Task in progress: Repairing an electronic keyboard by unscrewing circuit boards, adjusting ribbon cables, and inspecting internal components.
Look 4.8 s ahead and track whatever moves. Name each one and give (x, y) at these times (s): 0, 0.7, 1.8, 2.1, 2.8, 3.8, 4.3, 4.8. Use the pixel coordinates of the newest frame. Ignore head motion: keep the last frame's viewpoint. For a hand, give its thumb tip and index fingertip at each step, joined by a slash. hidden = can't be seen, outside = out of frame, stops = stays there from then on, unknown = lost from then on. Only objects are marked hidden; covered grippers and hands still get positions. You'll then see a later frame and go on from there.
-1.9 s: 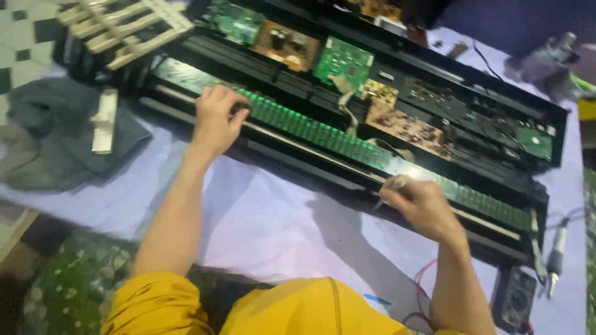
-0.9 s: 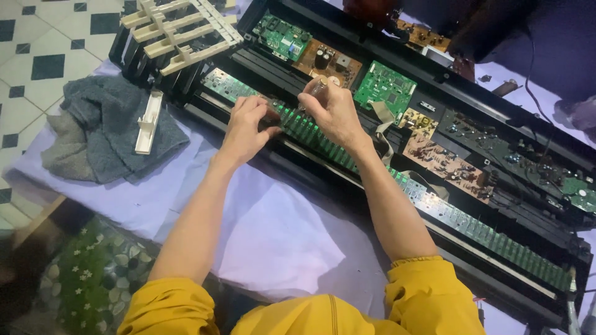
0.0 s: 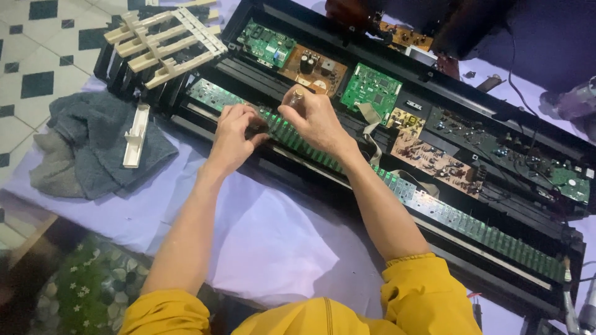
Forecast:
clear-handled screwdriver: (292, 102) (289, 100) (268, 104) (264, 107) (261, 103) (267, 109) (267, 111) (267, 118)
left hand: (268, 137)/(263, 125) (270, 137)/(264, 126) (268, 137)/(261, 111) (267, 136)/(259, 113) (268, 136)/(264, 114) (275, 136)/(270, 133) stops
right hand: (279, 110)/(283, 107) (279, 107)/(280, 105) (272, 75)/(270, 97) (254, 82)/(275, 111) (257, 60)/(248, 84) (266, 66)/(258, 91) (252, 89)/(271, 95) (265, 104)/(270, 99)

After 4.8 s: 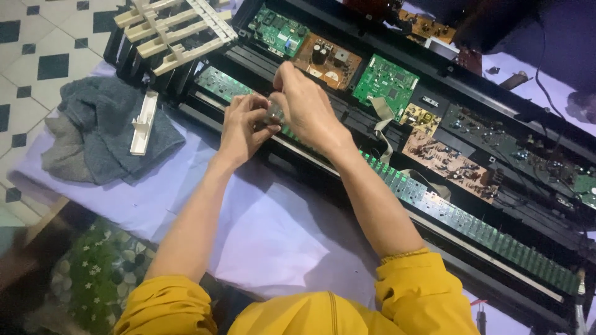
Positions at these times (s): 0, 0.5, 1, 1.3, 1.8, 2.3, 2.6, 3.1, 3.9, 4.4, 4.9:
clear-handled screwdriver: (276, 110) (303, 100) (305, 99) (304, 99) (284, 106) (282, 106) (273, 101) (280, 101) (289, 101) (293, 101) (292, 106)
right hand: (274, 95)/(279, 89) (318, 72)/(313, 75) (314, 74)/(310, 77) (312, 75)/(308, 78) (276, 82)/(268, 85) (270, 75)/(276, 93) (256, 67)/(267, 97) (257, 86)/(277, 89) (274, 87)/(280, 81) (283, 88)/(284, 79) (290, 91)/(285, 69)

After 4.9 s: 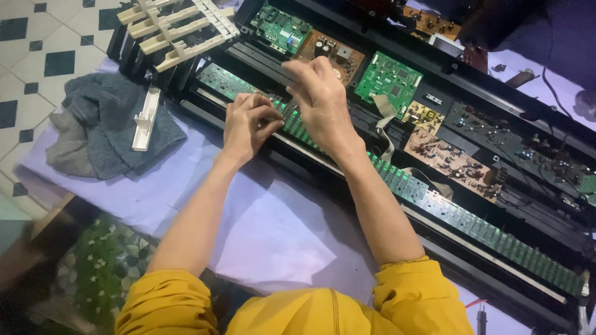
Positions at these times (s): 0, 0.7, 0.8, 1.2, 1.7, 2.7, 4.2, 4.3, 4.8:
clear-handled screwdriver: (292, 102) (348, 96) (370, 107) (406, 112) (408, 113) (432, 109) (425, 135) (425, 144) hidden
right hand: (291, 88)/(286, 65) (357, 82)/(362, 58) (380, 92)/(395, 70) (427, 101)/(435, 92) (430, 103)/(438, 94) (460, 101)/(467, 92) (431, 109)/(436, 92) (416, 127)/(421, 105) (405, 203)/(414, 176)

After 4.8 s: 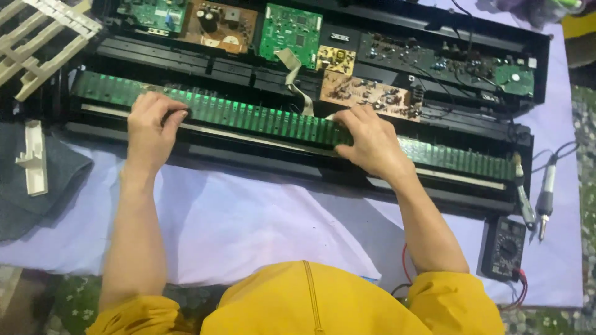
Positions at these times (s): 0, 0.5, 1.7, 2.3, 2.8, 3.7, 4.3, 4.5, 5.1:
left hand: (186, 110)/(185, 110) (184, 109)/(185, 110) (187, 111)/(185, 110) (185, 111)/(185, 110) (190, 114)/(184, 107) (277, 127)/(278, 126) (312, 134)/(312, 134) stops
right hand: (339, 150)/(338, 122) (350, 139)/(344, 114) (316, 139)/(324, 127) (318, 143)/(323, 127) (321, 143)/(326, 125) (320, 146)/(322, 126) (324, 147)/(326, 129) stops

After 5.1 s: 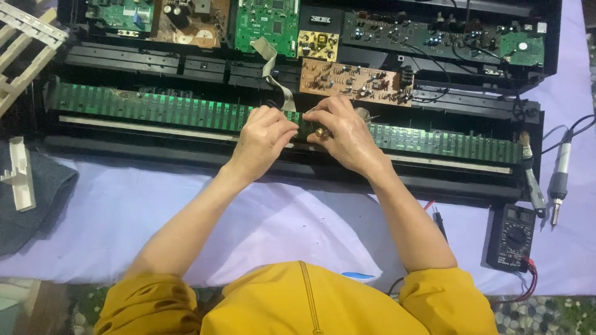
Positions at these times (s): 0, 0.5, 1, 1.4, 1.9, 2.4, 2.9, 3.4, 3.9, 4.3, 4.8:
clear-handled screwdriver: (323, 133) (333, 121) (321, 98) (318, 97) (318, 98) (316, 101) (318, 101) (319, 99) (303, 108) (292, 122) (295, 119)
right hand: (307, 140)/(309, 121) (326, 124)/(320, 114) (306, 98)/(305, 92) (303, 96)/(306, 89) (305, 93)/(308, 87) (304, 99)/(304, 92) (307, 99)/(305, 91) (305, 100)/(305, 89) (292, 101)/(288, 87) (281, 119)/(272, 100) (289, 112)/(288, 94)

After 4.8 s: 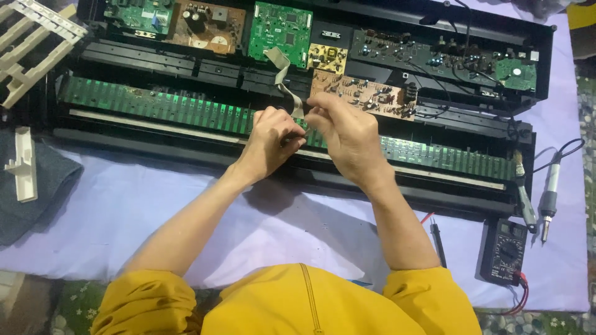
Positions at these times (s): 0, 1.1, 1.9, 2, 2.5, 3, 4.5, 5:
clear-handled screwdriver: (311, 125) (311, 122) (323, 113) (323, 111) (368, 105) (329, 104) (337, 109) (336, 108)
left hand: (302, 141)/(302, 135) (298, 137)/(301, 134) (288, 122)/(296, 120) (272, 108)/(279, 106) (226, 120)/(223, 114) (256, 141)/(255, 113) (145, 101)/(146, 97) (170, 120)/(160, 100)
right hand: (307, 118)/(307, 101) (305, 122)/(306, 111) (312, 110)/(320, 99) (310, 116)/(313, 97) (368, 89)/(372, 79) (323, 98)/(324, 85) (337, 91)/(342, 83) (337, 91)/(342, 82)

